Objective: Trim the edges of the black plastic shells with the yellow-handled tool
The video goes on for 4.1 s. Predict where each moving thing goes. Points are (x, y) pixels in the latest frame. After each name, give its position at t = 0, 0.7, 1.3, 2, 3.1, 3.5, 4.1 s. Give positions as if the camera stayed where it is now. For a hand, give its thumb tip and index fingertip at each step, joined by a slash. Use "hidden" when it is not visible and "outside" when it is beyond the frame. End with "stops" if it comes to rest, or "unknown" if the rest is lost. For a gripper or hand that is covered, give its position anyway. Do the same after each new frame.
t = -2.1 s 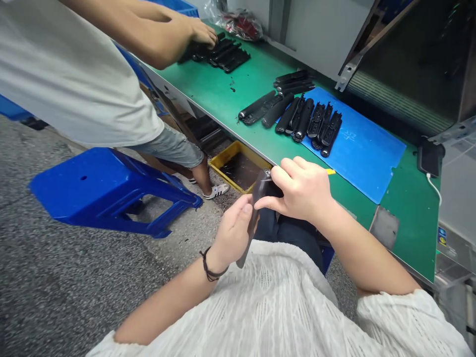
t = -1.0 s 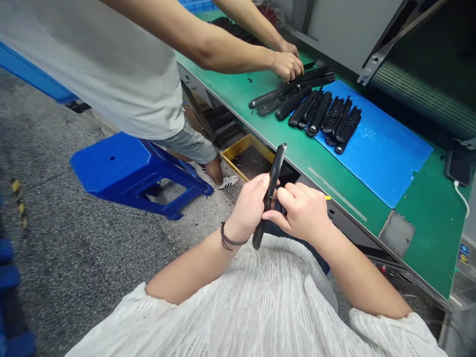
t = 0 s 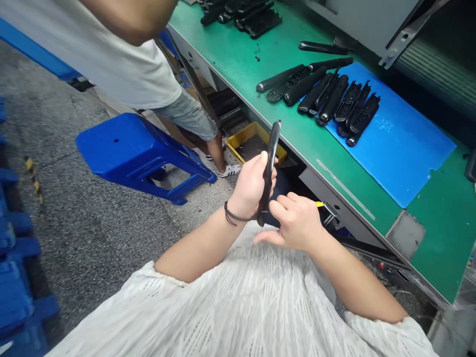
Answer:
yellow-handled trimming tool: (297, 209) (270, 183) (261, 201) (287, 207) (297, 184) (303, 182) (299, 195)
black plastic shell: (269, 174) (229, 166) (239, 169) (261, 205) (259, 208) (264, 209) (259, 195)
left hand: (269, 145)/(276, 163) (220, 146)/(232, 154) (227, 150)/(238, 157) (261, 194)/(259, 208) (261, 171)/(271, 195) (271, 176)/(274, 204) (260, 156)/(266, 185)
right hand: (253, 236)/(279, 217) (264, 188)/(262, 179) (248, 202)/(252, 198) (260, 227)/(274, 212) (280, 186)/(284, 182) (266, 187)/(288, 185) (252, 208)/(277, 202)

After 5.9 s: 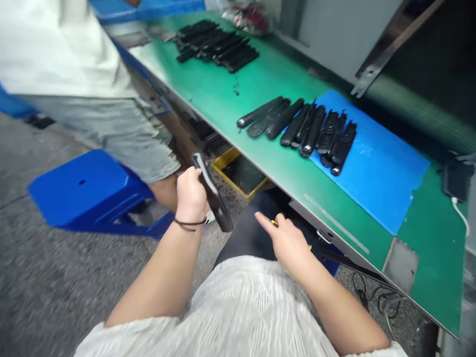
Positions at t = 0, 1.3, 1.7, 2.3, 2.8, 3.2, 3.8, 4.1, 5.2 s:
yellow-handled trimming tool: (290, 234) outside (429, 139) (295, 287) (255, 292) (279, 306) (301, 214) (343, 210) (299, 249)
black plastic shell: hidden hidden hidden (228, 255) (236, 224) (240, 230) (242, 265) (253, 272) (255, 241)
right hand: (283, 233)/(262, 214) (462, 83)/(474, 76) unknown

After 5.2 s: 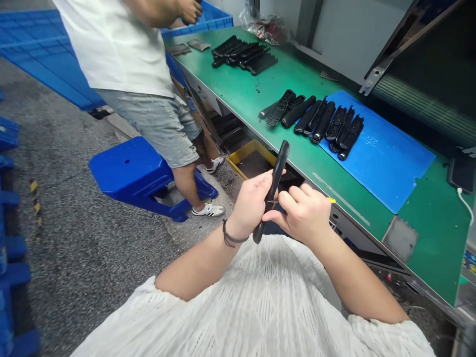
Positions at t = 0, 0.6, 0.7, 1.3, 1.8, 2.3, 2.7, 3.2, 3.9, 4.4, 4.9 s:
yellow-handled trimming tool: (305, 201) (292, 217) (291, 217) (270, 189) (279, 204) (277, 207) (288, 218) (306, 211) (303, 207) (318, 197) (313, 207)
black plastic shell: (271, 191) (262, 181) (261, 182) (239, 179) (237, 177) (253, 181) (263, 216) (272, 218) (278, 220) (278, 221) (275, 216)
left hand: (273, 171)/(285, 174) (259, 157)/(272, 163) (257, 159)/(271, 164) (232, 163)/(245, 165) (226, 163)/(239, 163) (245, 167)/(244, 168) (265, 199)/(260, 215) (272, 202)/(267, 214) (281, 196)/(287, 212) (283, 201)/(283, 220) (277, 188)/(278, 210)
right hand: (261, 214)/(286, 208) (247, 238)/(276, 225) (248, 234)/(275, 225) (268, 197)/(260, 184) (267, 194)/(266, 187) (256, 207)/(262, 208) (285, 216)/(275, 216) (263, 235)/(287, 223) (294, 203)/(297, 207) (286, 204)/(302, 203) (270, 216)/(291, 213)

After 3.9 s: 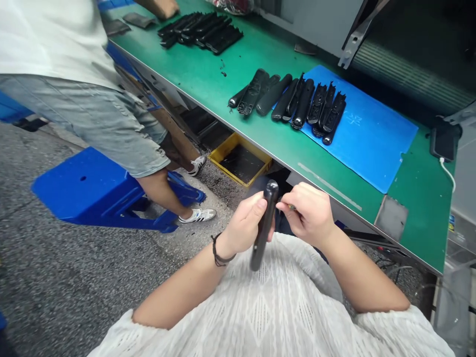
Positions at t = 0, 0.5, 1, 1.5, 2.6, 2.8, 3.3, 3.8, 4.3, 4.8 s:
yellow-handled trimming tool: (290, 207) (306, 194) (302, 204) (286, 221) (261, 225) (275, 228) (284, 219) (307, 220) (295, 233) (293, 218)
black plastic shell: (264, 225) (263, 228) (259, 223) (250, 203) (226, 192) (242, 193) (260, 221) (265, 218) (261, 217) (260, 227)
left hand: (264, 198)/(274, 213) (265, 205)/(270, 224) (257, 191)/(263, 214) (233, 156)/(249, 190) (196, 160)/(215, 172) (245, 193)/(245, 184) (258, 198)/(252, 214) (260, 193)/(254, 217) (267, 189)/(258, 217) unknown
right hand: (279, 204)/(284, 208) (268, 209)/(290, 202) (253, 224)/(279, 213) (240, 252)/(268, 235) (247, 223)/(250, 221) (259, 223)/(262, 227) (257, 245)/(274, 224) (257, 236)/(284, 232) (273, 230)/(283, 230) (266, 259)/(283, 224)

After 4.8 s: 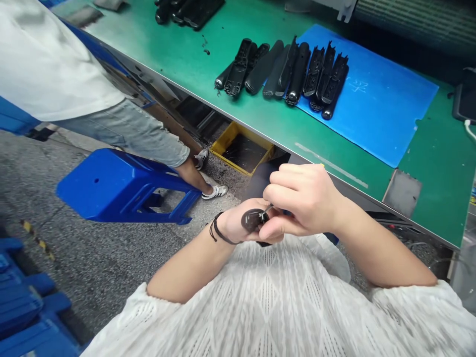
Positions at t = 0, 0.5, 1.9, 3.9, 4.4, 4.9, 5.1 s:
yellow-handled trimming tool: (286, 198) (305, 180) (322, 188) outside (429, 120) (251, 223) (218, 184)
black plastic shell: (257, 211) (258, 220) (274, 193) outside hidden hidden hidden
black plastic shell: hidden hidden hidden hidden (324, 166) (197, 189) (169, 190)
right hand: (255, 242)/(278, 206) (255, 232)/(291, 207) (263, 204)/(293, 205) outside (360, 126)/(378, 96) (206, 178)/(198, 148) (187, 183)/(181, 158)

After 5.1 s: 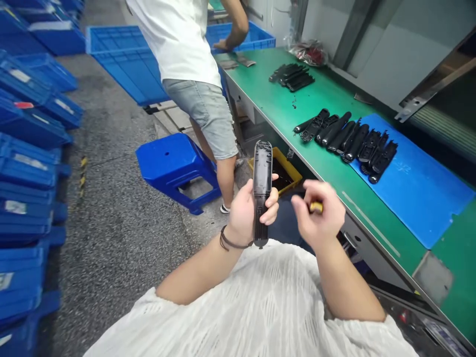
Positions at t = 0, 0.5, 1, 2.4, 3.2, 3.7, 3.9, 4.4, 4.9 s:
yellow-handled trimming tool: (316, 207) (312, 249) (294, 213) (373, 204) (341, 224) (326, 234) (327, 236) (318, 208) (310, 228)
black plastic shell: (262, 193) (276, 189) (279, 186) (313, 222) (312, 208) (302, 194) (291, 192) (273, 190) (297, 194)
left hand: (256, 177)/(278, 176) (268, 175)/(291, 175) (274, 189)/(288, 181) (315, 205)/(315, 220) (315, 184)/(318, 199) (300, 169)/(308, 184) (287, 171)/(296, 182) (267, 174)/(275, 179) (283, 173)/(282, 178)
right hand: (292, 197)/(300, 182) (291, 251)/(286, 253) (279, 210)/(279, 215) (328, 209)/(345, 209) (299, 234)/(317, 226) (286, 250)/(307, 242) (286, 239)/(306, 242) (319, 210)/(309, 194) (296, 224)/(299, 230)

